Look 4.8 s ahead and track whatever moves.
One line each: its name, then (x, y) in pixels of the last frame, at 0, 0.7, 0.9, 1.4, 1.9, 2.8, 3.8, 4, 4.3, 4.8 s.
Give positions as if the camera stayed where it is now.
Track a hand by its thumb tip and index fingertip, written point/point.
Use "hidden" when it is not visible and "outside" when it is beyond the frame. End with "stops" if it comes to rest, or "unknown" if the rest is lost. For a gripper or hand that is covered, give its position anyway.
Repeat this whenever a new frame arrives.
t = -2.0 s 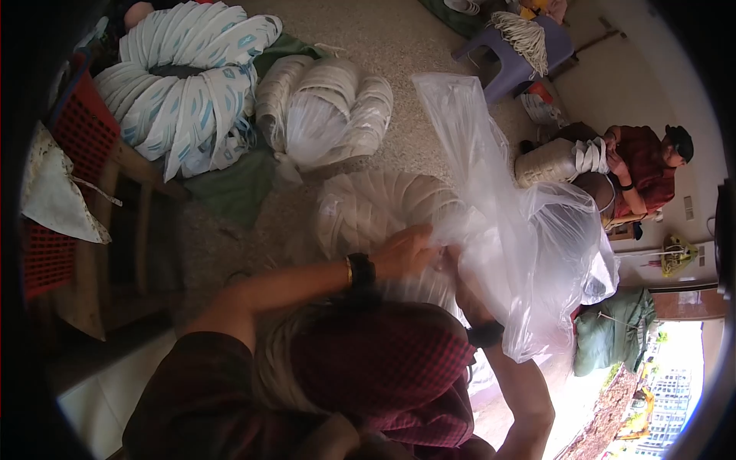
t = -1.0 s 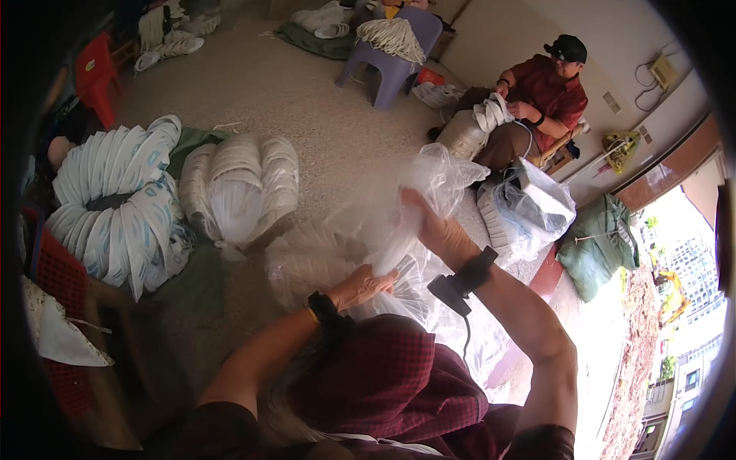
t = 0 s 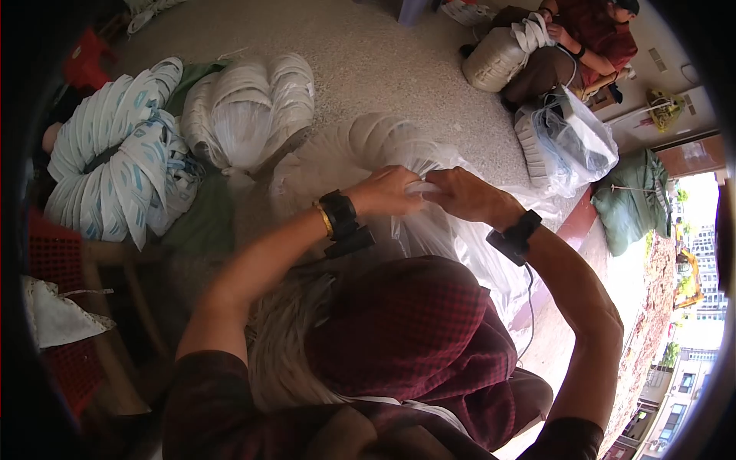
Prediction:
clear plastic bag of stacked white shoe uppers: (368, 184) (367, 188) (364, 186) (375, 178) (353, 180) (380, 192) (359, 185) (355, 183) (341, 177) (340, 178)
left hand: (421, 203)/(413, 200) (416, 217)/(416, 202) (429, 215)/(442, 201) (407, 157)/(405, 176) (407, 183)/(408, 173) (410, 197)/(408, 189) (410, 176)/(402, 180) (425, 197)/(420, 203) (427, 169)/(419, 196) (438, 208)/(446, 204)
right hand: (429, 197)/(431, 189) (447, 207)/(445, 218) (452, 205)/(453, 224) (462, 241)/(468, 206) (392, 197)/(392, 154) (437, 243)/(441, 230) (423, 225)/(433, 242) (429, 235)/(442, 241) (431, 232)/(432, 224) (444, 193)/(433, 178)

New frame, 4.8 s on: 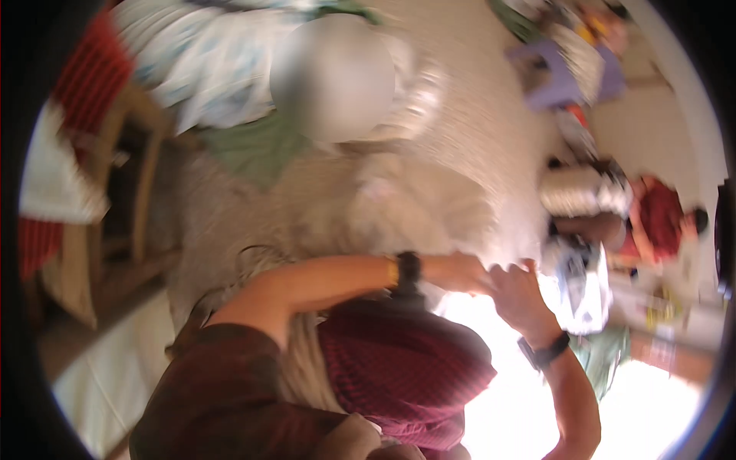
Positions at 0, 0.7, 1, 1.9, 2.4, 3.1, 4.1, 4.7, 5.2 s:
clear plastic bag of stacked white shoe uppers: (420, 215) (457, 239) (460, 243) (473, 256) (462, 249) (437, 235) (448, 238) (449, 240) (441, 228)
left hand: (480, 298)/(485, 296) (483, 254)/(469, 270) (468, 289)/(481, 283) (473, 297)/(438, 305) (437, 263)/(429, 261) (436, 250)/(446, 251) (465, 246)/(455, 251) (449, 255)/(450, 265) (437, 257)/(445, 261)
right hand: (491, 289)/(492, 273) (476, 293)/(488, 250) (488, 312)/(474, 313) (494, 323)/(481, 330) (434, 311)/(420, 293) (436, 229)/(433, 226) (470, 271)/(477, 260) (441, 318)/(443, 288) (454, 272)/(464, 244)

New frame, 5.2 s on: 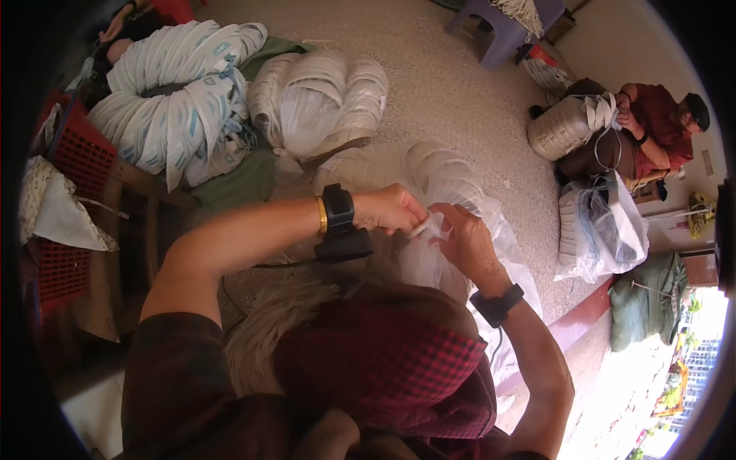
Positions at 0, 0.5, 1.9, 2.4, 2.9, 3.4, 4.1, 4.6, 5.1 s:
clear plastic bag of stacked white shoe uppers: (408, 201) (406, 200) (409, 199) (415, 199) (416, 204) (413, 209) (408, 213) (403, 205) (398, 222)
left hand: (413, 230)/(426, 233) (423, 217)/(414, 214) (420, 209)/(426, 191) (422, 209)/(429, 196) (419, 219)/(425, 207) (427, 219)/(427, 209) (444, 221)/(435, 218) (436, 242)/(407, 248) (299, 175)/(292, 170)
right hand: (441, 241)/(438, 209) (429, 231)/(436, 225) (423, 234)/(429, 234) (429, 219)/(432, 221) (430, 228)/(435, 229) (433, 229)/(431, 201) (423, 231)/(426, 209) (402, 243)/(409, 222) (490, 231)/(484, 232)

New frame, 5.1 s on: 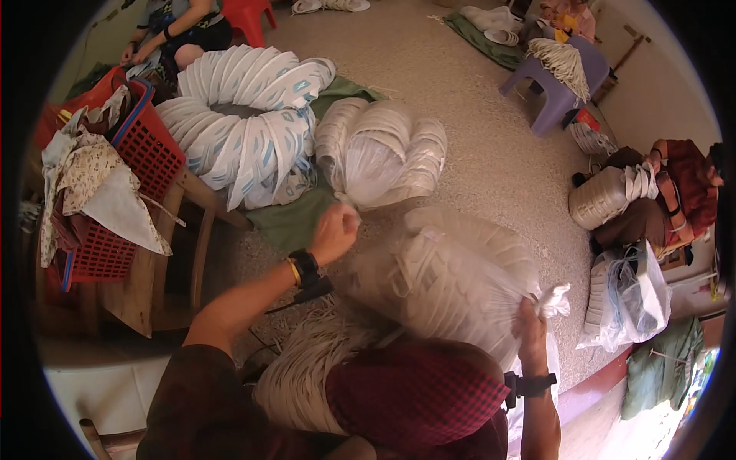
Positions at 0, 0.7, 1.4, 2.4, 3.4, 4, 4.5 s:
clear plastic bag of stacked white shoe uppers: (443, 282) (501, 264) (489, 253) (411, 139) stops
clear plastic bag of stacked white shoe uppers: (379, 152) (372, 184) (357, 258) (359, 282) (455, 263) (462, 254) (460, 252)
left hand: (359, 224)/(353, 217) (366, 288)/(353, 284) (458, 267)/(435, 258) (291, 245)/(281, 238) (478, 199)/(468, 175) (386, 278)/(380, 276) (408, 275)/(420, 262)
right hand: (526, 301)/(520, 301) (566, 264)/(566, 270) (522, 240)/(513, 241) (451, 284)/(446, 296) (495, 318)/(480, 329) (436, 273)/(432, 280) (414, 286)/(417, 278)

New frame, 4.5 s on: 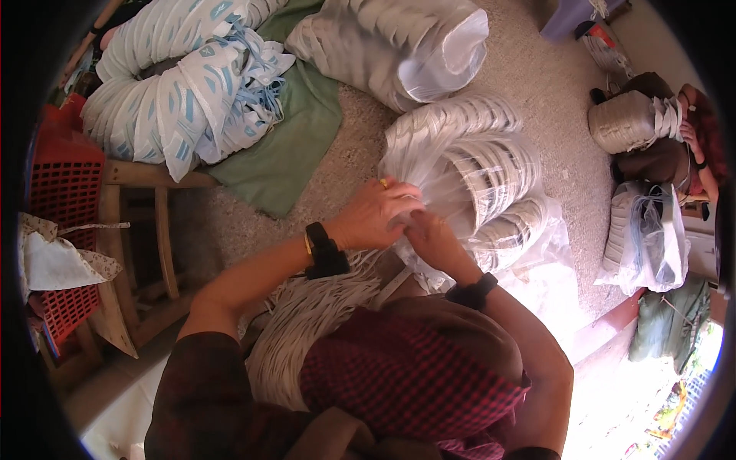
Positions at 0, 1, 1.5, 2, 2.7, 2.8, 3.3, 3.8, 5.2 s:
clear plastic bag of stacked white shoe uppers: (469, 178) (470, 179) (472, 183) (476, 214) (466, 190) (462, 189) (468, 182) (460, 189) (507, 200)
left hand: (405, 215)/(419, 197) (402, 228)/(399, 223) (400, 222)/(391, 217) (371, 220)/(385, 205) (214, 229)/(226, 209) (194, 243)/(202, 218) (316, 281)/(319, 271) (299, 250)/(295, 246) (454, 248)/(475, 237)
right hand: (415, 226)/(417, 214) (441, 247)/(445, 246) (511, 281)/(509, 280) (558, 211)/(531, 185) (444, 251)/(438, 246) (440, 252)/(434, 244) (422, 254)/(418, 238) (432, 280)/(427, 271) (386, 308)/(323, 272)

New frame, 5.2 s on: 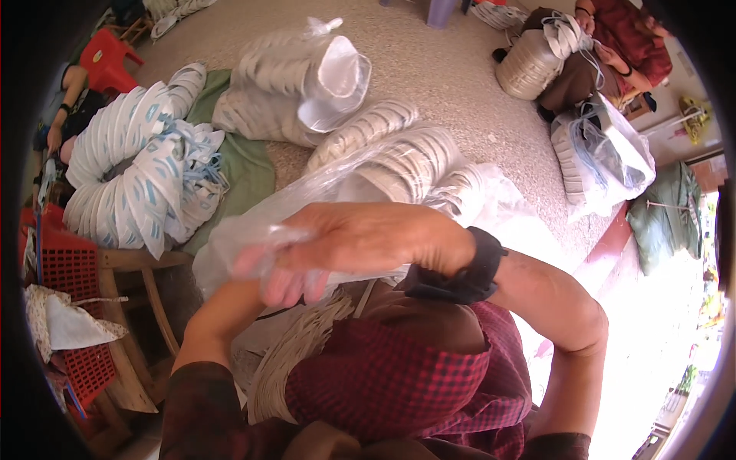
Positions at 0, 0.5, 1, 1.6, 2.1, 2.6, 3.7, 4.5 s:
clear plastic bag of stacked white shoe uppers: (391, 172) (391, 184) (392, 181) (392, 192) (379, 200) (361, 197) (392, 182) (393, 185)
left hand: (374, 232)/(388, 216) (382, 290)/(387, 283) (371, 275)/(371, 268) (380, 268)/(368, 251) (354, 286)/(347, 280) (395, 277)/(391, 267) (371, 235)/(379, 232) (379, 263)/(388, 253)
right hand: (276, 262)/(249, 264) (494, 184)/(489, 184) (471, 171)/(471, 175) (475, 193)/(472, 198) (487, 205)/(480, 214) (295, 273)/(276, 269) (392, 243)/(389, 241) (453, 192)/(456, 184)

